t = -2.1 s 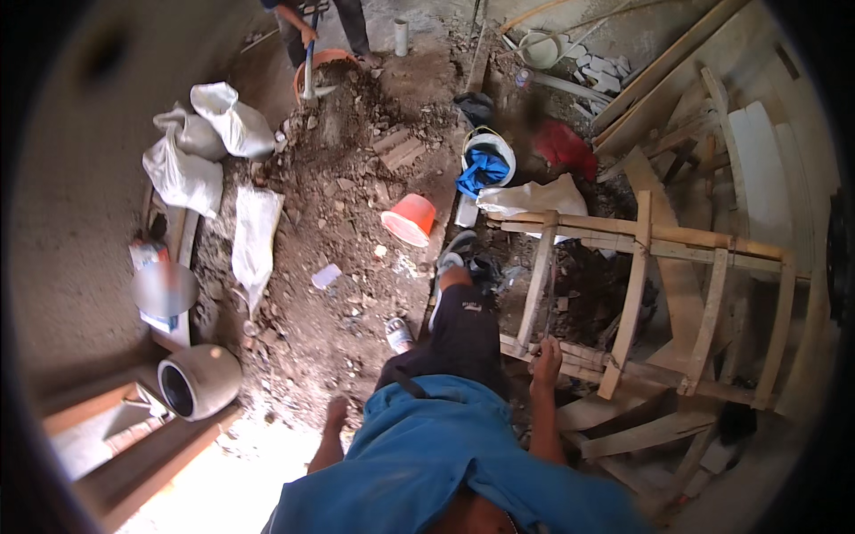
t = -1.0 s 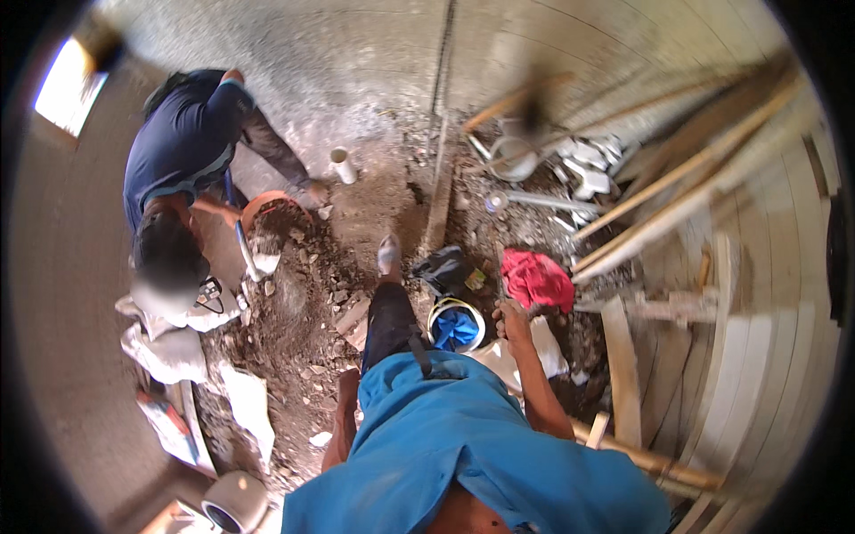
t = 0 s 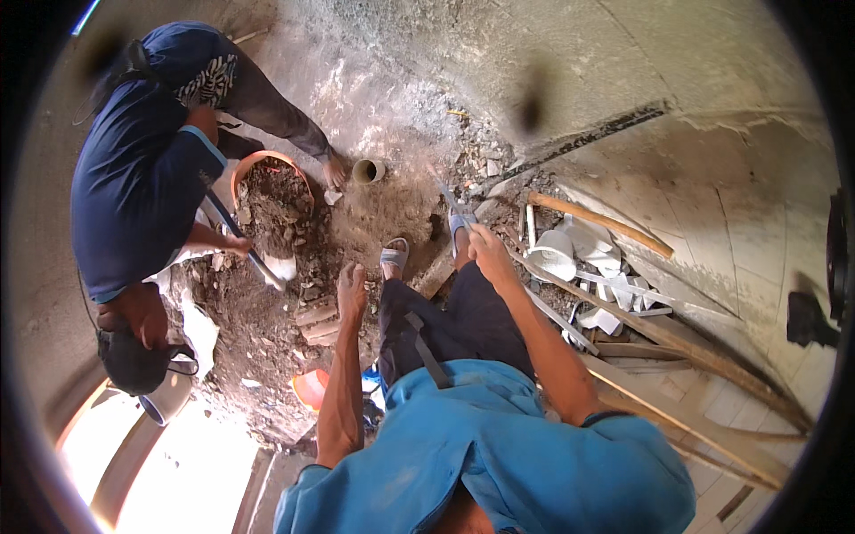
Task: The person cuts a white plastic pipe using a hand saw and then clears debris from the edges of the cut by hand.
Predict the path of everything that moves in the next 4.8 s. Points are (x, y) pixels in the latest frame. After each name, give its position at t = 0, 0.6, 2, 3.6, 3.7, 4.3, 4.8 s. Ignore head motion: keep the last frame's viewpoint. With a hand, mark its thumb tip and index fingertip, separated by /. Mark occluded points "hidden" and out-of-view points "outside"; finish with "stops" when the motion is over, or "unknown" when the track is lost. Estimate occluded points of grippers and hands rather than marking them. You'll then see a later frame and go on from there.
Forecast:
hacksaw blade: (456, 207) (383, 167) (372, 164) (367, 155) (365, 157) (363, 160) (365, 152)
left hand: (357, 266)/(355, 265) (361, 163)/(344, 156) (340, 155)/(341, 152) (351, 154)/(350, 157) stops
right hand: (471, 238)/(467, 227) (393, 189)/(392, 176) (380, 180)/(378, 170) (376, 173)/(373, 161) (376, 177)/(372, 165) (375, 178)/(369, 169) (375, 173)/(372, 161)

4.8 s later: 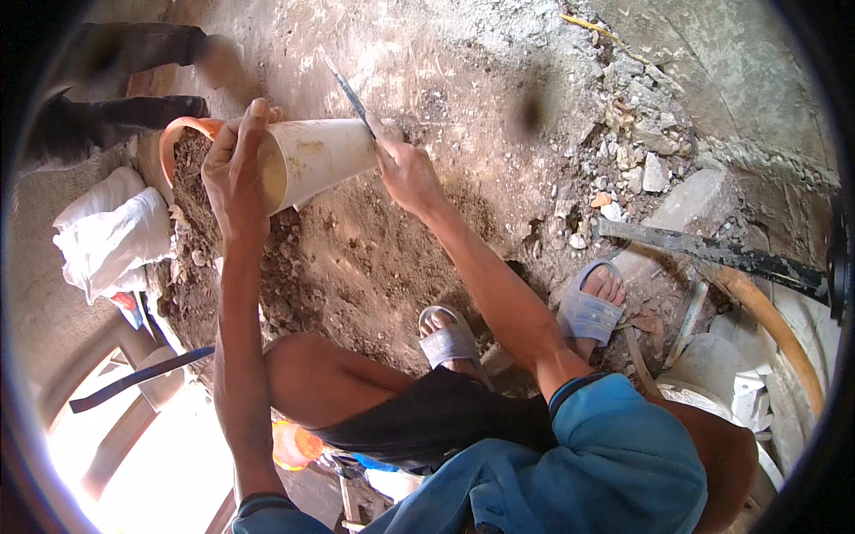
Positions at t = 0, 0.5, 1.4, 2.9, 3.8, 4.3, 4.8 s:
hacksaw blade: (354, 100) (362, 129) (355, 105) (351, 100) (355, 99) (361, 121) (365, 138)
right hand: (378, 156)/(374, 123) (386, 184)/(380, 149) (381, 150)/(373, 119) (386, 157)/(379, 135) (385, 149)/(380, 118) (389, 177)/(384, 142) (386, 185)/(381, 152)

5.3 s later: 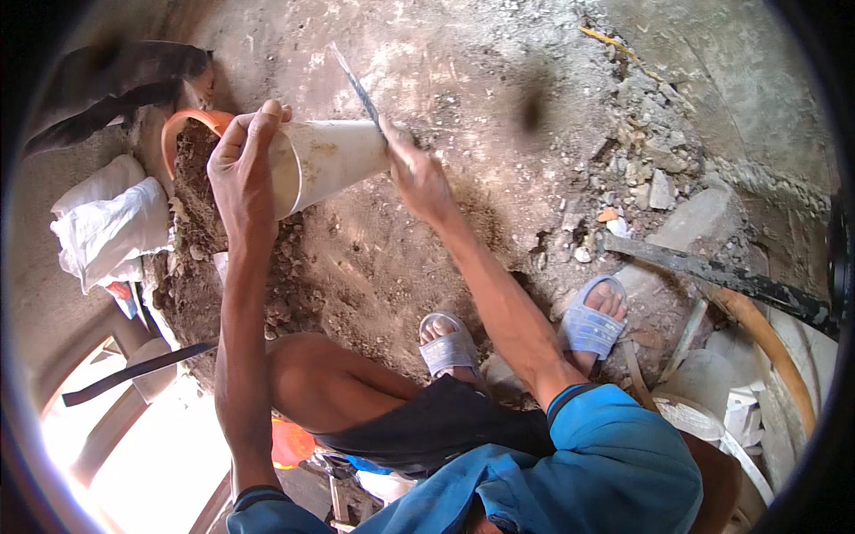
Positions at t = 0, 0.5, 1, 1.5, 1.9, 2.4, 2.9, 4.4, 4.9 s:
hacksaw blade: (365, 100) (374, 115) (376, 105) (369, 99) (385, 134) (367, 99) (375, 114) (399, 158) (378, 120)
left hand: (268, 106)/(285, 116) (279, 106)/(291, 126) (284, 98)/(294, 110) (284, 105)/(293, 121) (279, 108)/(289, 121) (274, 103)/(289, 119) (273, 111)/(288, 123) (273, 107)/(286, 113) (283, 105)/(293, 112)
right hand: (391, 155)/(390, 121) (397, 175)/(396, 136) (397, 144)/(400, 119) (398, 158)/(396, 131) (408, 185)/(409, 150) (390, 141)/(384, 113) (400, 174)/(398, 145) (424, 197)/(426, 174) (412, 172)/(409, 148)

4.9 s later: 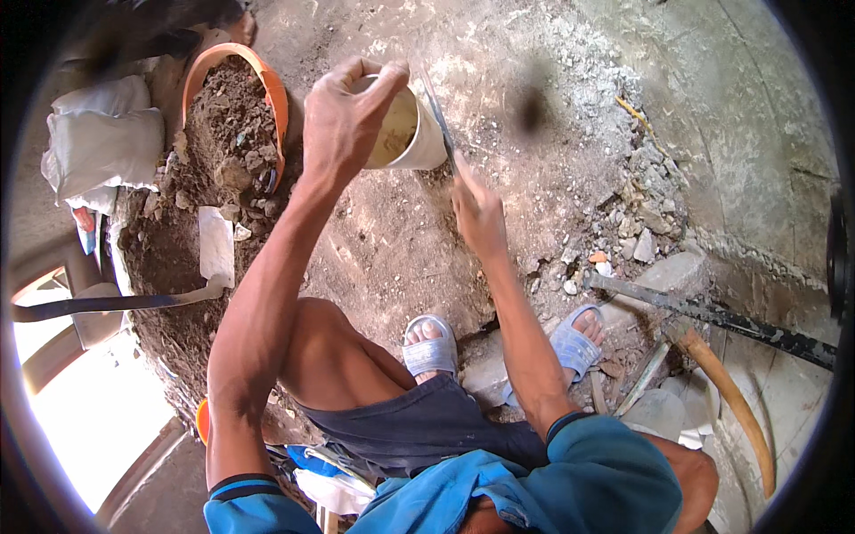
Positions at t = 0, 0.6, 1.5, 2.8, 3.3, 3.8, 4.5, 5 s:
hacksaw blade: (441, 120) (440, 128) (472, 160) (471, 138) (471, 169) (435, 117) (442, 137) (444, 152)
left hand: (401, 68)/(389, 81) (403, 67)/(386, 78) (439, 71)/(421, 75) (431, 75)/(411, 81) (441, 80)/(417, 82) (403, 73)/(383, 90) stops
right hand: (460, 176)/(456, 155) (459, 173)/(455, 152) (471, 169)/(473, 141) (460, 147)/(469, 128) (474, 178)/(467, 161) (453, 165)/(451, 144) (458, 173)/(454, 147) (460, 206)/(459, 176)

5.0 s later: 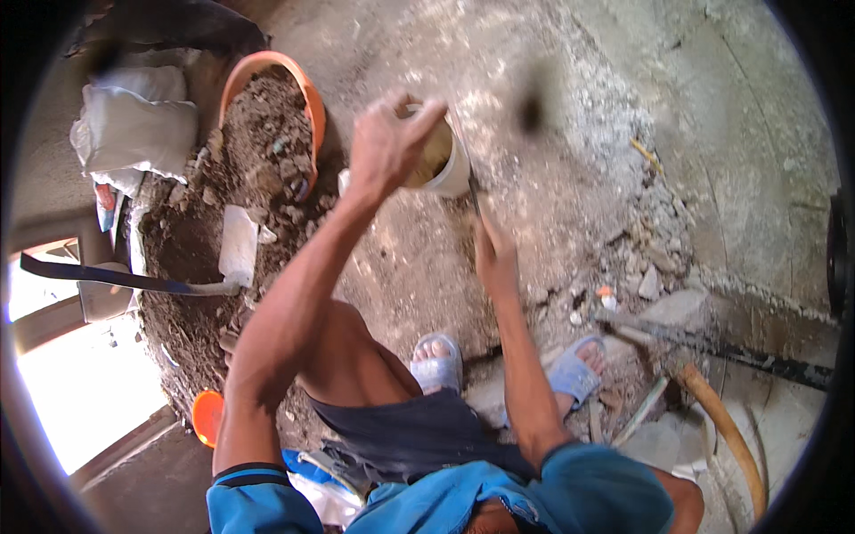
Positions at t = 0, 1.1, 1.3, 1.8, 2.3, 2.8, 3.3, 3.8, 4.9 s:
hacksaw blade: (472, 180) (480, 173) (476, 177) (476, 171) (473, 180) (479, 190) (464, 133) (470, 180) (463, 140)
left hand: (445, 105)/(427, 116) (362, 70)/(429, 91) (361, 75)/(417, 92) (373, 71)/(420, 92) (380, 77)/(410, 97) (390, 81)/(413, 90) (393, 83)/(412, 89) (376, 78)/(399, 88) (396, 83)/(402, 82)
right hand: (482, 231)/(484, 204) (483, 197)/(485, 175) (481, 219)/(487, 194) (479, 195)/(485, 173) (476, 206)/(474, 216) (491, 231)/(493, 213) (483, 186)/(480, 172) (482, 211)/(483, 187) (482, 204)/(480, 184)

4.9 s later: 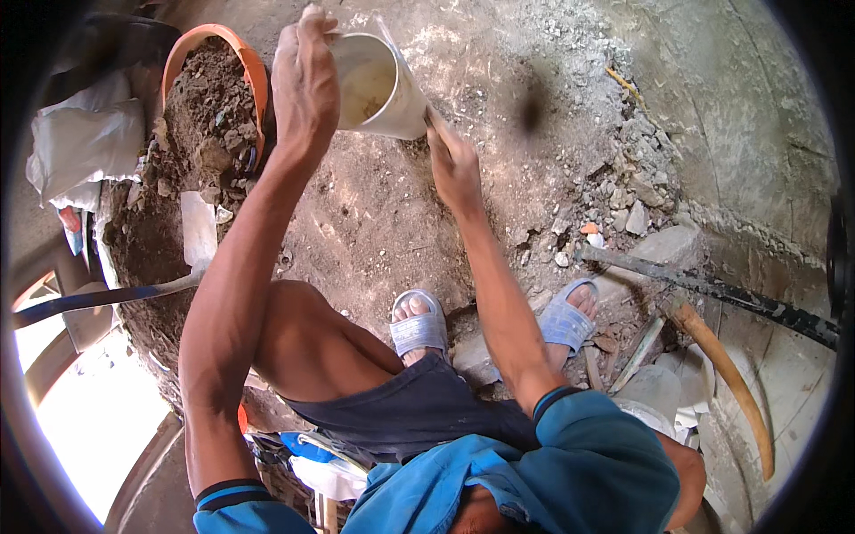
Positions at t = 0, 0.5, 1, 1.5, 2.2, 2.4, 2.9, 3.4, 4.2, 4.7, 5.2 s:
hacksaw blade: (409, 76) (425, 115) (423, 120) (407, 76) (414, 97) (412, 92) (423, 131) (412, 95) (420, 118) (423, 136) (414, 89)
left hand: (313, 16)/(328, 20) (306, 9)/(326, 19) (302, 14)/(322, 21) (310, 20)/(326, 18) (306, 20)/(319, 27) (301, 17)/(318, 28) (300, 12)/(313, 24) (311, 15)/(309, 30) (310, 13)/(314, 31) (304, 20)/(314, 22) (322, 16)/(311, 28)
right hand: (438, 143)/(435, 122) (443, 163)/(440, 140) (440, 168)/(440, 142) (432, 131)/(433, 106) (434, 162)/(435, 134) (431, 165)/(436, 131) (438, 178)/(441, 144) (433, 163)/(435, 134) (432, 171)/(434, 145) (439, 189)/(440, 156) (427, 151)/(430, 119)

